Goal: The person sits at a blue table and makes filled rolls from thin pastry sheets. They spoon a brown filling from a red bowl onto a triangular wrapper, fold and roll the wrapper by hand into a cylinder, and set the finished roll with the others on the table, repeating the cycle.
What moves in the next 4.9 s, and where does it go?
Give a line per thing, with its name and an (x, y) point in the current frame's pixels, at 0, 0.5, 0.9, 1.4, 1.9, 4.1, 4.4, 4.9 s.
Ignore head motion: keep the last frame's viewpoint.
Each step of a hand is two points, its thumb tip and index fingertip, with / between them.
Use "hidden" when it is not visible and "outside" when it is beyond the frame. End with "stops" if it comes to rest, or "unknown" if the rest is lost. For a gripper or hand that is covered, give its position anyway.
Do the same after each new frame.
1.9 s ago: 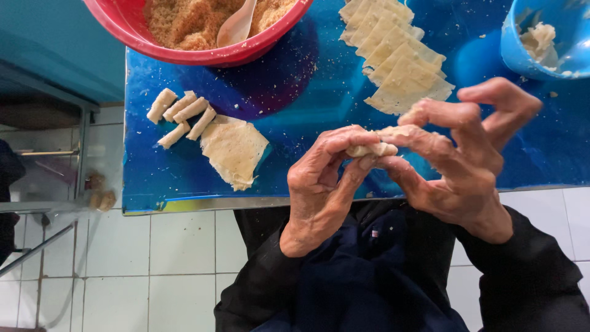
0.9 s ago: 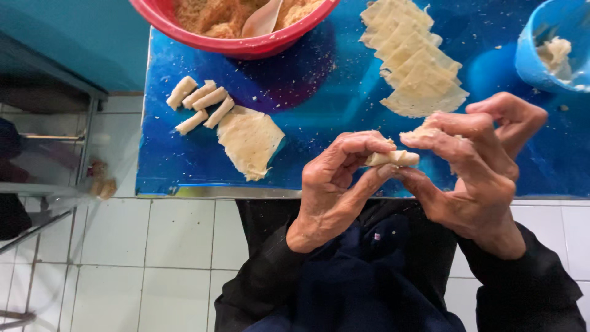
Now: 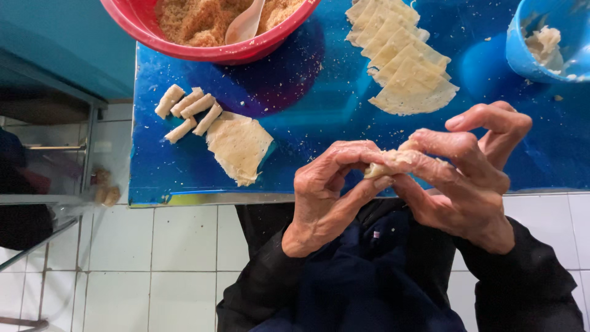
filled pastry roll: (385, 169) (378, 159) (378, 162) (282, 122) (201, 89) stops
triangular pastry wrapper: (414, 90) (414, 90) (414, 90) (414, 90) (414, 90) (467, 30) (385, 81) (327, 140)
left hand: (384, 180)/(378, 157) (371, 170)/(362, 140) (375, 169)/(371, 145) (191, 91)/(189, 72) (285, 161)/(283, 127) (394, 133)/(392, 61) (349, 82)/(349, 56) (286, 155)/(296, 138)
right hand: (384, 174)/(397, 161) (418, 183)/(453, 167) (427, 174)/(449, 166) (437, 153)/(450, 148) (435, 118)/(445, 101) (477, 28)/(459, 27) (398, 61)/(393, 55) (360, 169)/(358, 148)

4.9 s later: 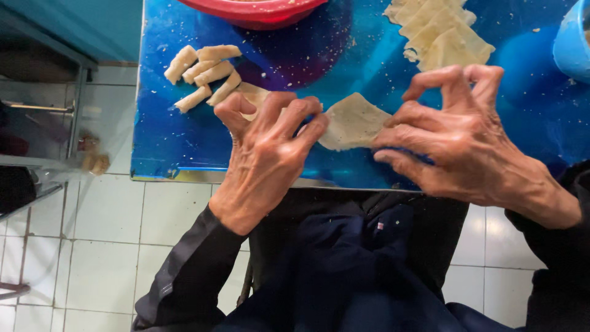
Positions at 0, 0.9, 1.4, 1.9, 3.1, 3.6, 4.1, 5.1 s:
triangular pastry wrapper: (354, 124) (352, 123) (339, 113) (330, 118) (351, 130) (352, 135) (358, 136) (360, 133)
white plastic spoon: hidden hidden outside outside outside (381, 92) (377, 119) outside
left hand: (308, 136)/(322, 118) (340, 156)/(332, 139) (337, 151)/(328, 130) (338, 155)/(328, 132) (340, 156)/(336, 138) (325, 157)/(312, 138) (325, 154)/(321, 140) (318, 143)/(322, 141)
right hand: (385, 158)/(386, 136) (368, 98)/(369, 85) outside outside outside (435, 71)/(422, 66) (428, 128)/(416, 121) (390, 8)/outside

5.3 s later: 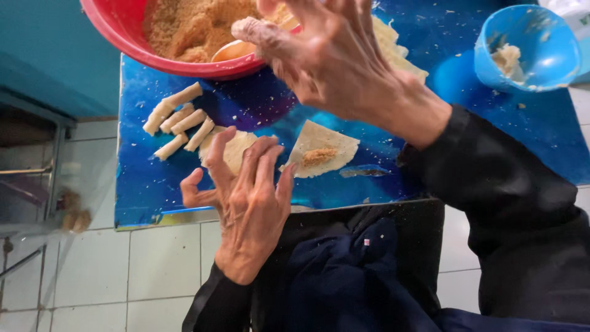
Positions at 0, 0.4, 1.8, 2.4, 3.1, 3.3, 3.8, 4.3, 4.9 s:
triangular pastry wrapper: (319, 151) (321, 149) (320, 143) (319, 139) (317, 133) (315, 130) (314, 130) (313, 128) (303, 125)
left hand: (285, 165)/(279, 159) (289, 163)/(284, 165) (307, 157)/(307, 154) (302, 150)/(310, 140) (309, 157)/(315, 135) (309, 150)/(310, 140) (303, 148)/(302, 131) (300, 142)/(304, 133) (265, 142)/(280, 115)
right hand: (284, 52)/(259, 30) (355, 153)/(361, 132) (337, 170)/(325, 142) (337, 148)/(323, 126) (328, 151)/(312, 132) (332, 148)/(323, 133) (327, 146)/(324, 131) (324, 142)/(323, 128) (331, 137)/(321, 118)

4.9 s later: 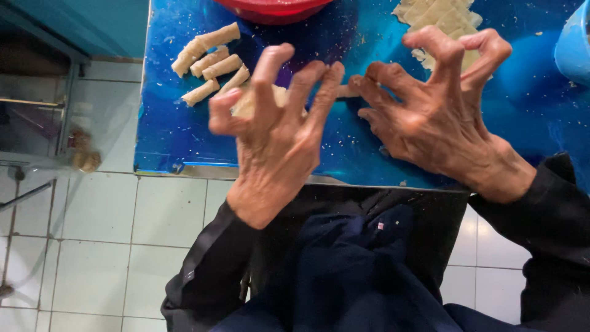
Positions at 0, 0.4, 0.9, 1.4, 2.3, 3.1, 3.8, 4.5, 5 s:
triangular pastry wrapper: (347, 90) (344, 82) (360, 136) (213, 72) (224, 82) stops
triangular pastry wrapper: (466, 56) (466, 56) (466, 56) (466, 56) (484, 45) (561, 7) (387, 72) (358, 143) (363, 144)
left hand: (304, 104)/(327, 74) (316, 123)/(320, 85) (356, 149)/(353, 118) (215, 80)/(199, 75) (396, 138)/(410, 107) (422, 109)/(440, 37) (361, 59)/(358, 50) (346, 177)/(338, 153) (349, 173)/(337, 157)
right hand: (373, 109)/(367, 86) (367, 93)/(356, 74) (375, 152)/(375, 113) (477, 86)/(492, 58) (468, 53)/(473, 44) outside (384, 90)/(392, 63) (383, 156)/(380, 129) (400, 138)/(381, 121)

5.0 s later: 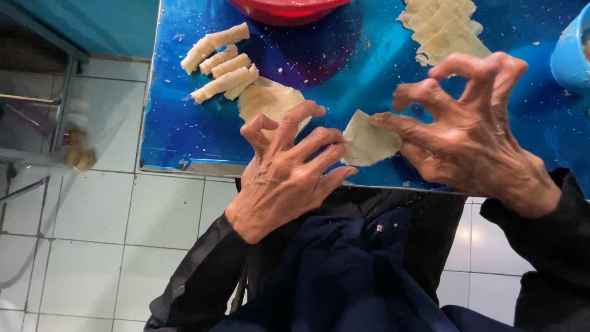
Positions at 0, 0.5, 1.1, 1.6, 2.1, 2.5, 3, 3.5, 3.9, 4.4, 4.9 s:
triangular pastry wrapper: (371, 140) (366, 131) (362, 130) (363, 133) (368, 138) (370, 142) (372, 142) stops
white plastic spoon: hidden outside outside outside (387, 4) (394, 130) (392, 130) (395, 135) (427, 61) hidden hidden
left hand: (351, 172)/(340, 156) (339, 148)/(337, 147) (338, 147)/(334, 144) (342, 149)/(338, 140) (342, 155)/(341, 134) (334, 160)/(330, 147) (335, 162)/(332, 151) (338, 162)/(333, 147) (338, 159)/(340, 152) (345, 156)/(349, 151) (350, 156)/(352, 140)
right hand: (401, 139)/(384, 122) outside outside outside outside (444, 127)/(438, 118) (451, 144)/(436, 135) (459, 152)/(442, 139) (489, 95)/(477, 73) (421, 91)/(420, 67) (406, 154)/(408, 127)

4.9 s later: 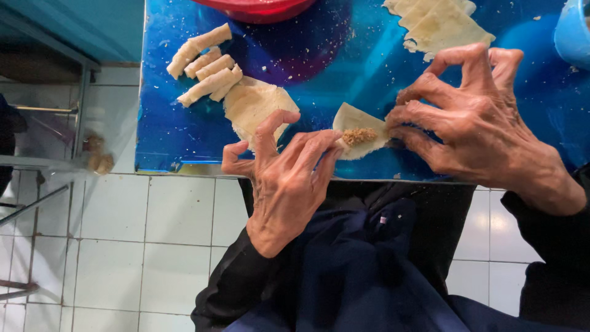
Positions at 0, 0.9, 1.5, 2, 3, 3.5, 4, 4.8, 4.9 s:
triangular pastry wrapper: (360, 133) (354, 131) (352, 129) (350, 128) (350, 119) (348, 110) stops
left hand: (335, 150)/(334, 134) (339, 151)/(337, 146) (332, 146)/(335, 146) (327, 143)/(333, 141) (337, 132)/(339, 124) (338, 131)/(341, 120) (332, 121)/(334, 115) (327, 125)/(331, 119) (327, 126)/(333, 118)
right hand: (395, 144)/(395, 117) (376, 137)/(374, 123) (380, 146)/(368, 125) (374, 158)/(364, 135) (361, 131)/(354, 115) (358, 131)/(351, 113) (360, 126)/(357, 107) (355, 122)/(357, 107) (359, 119)/(359, 105)

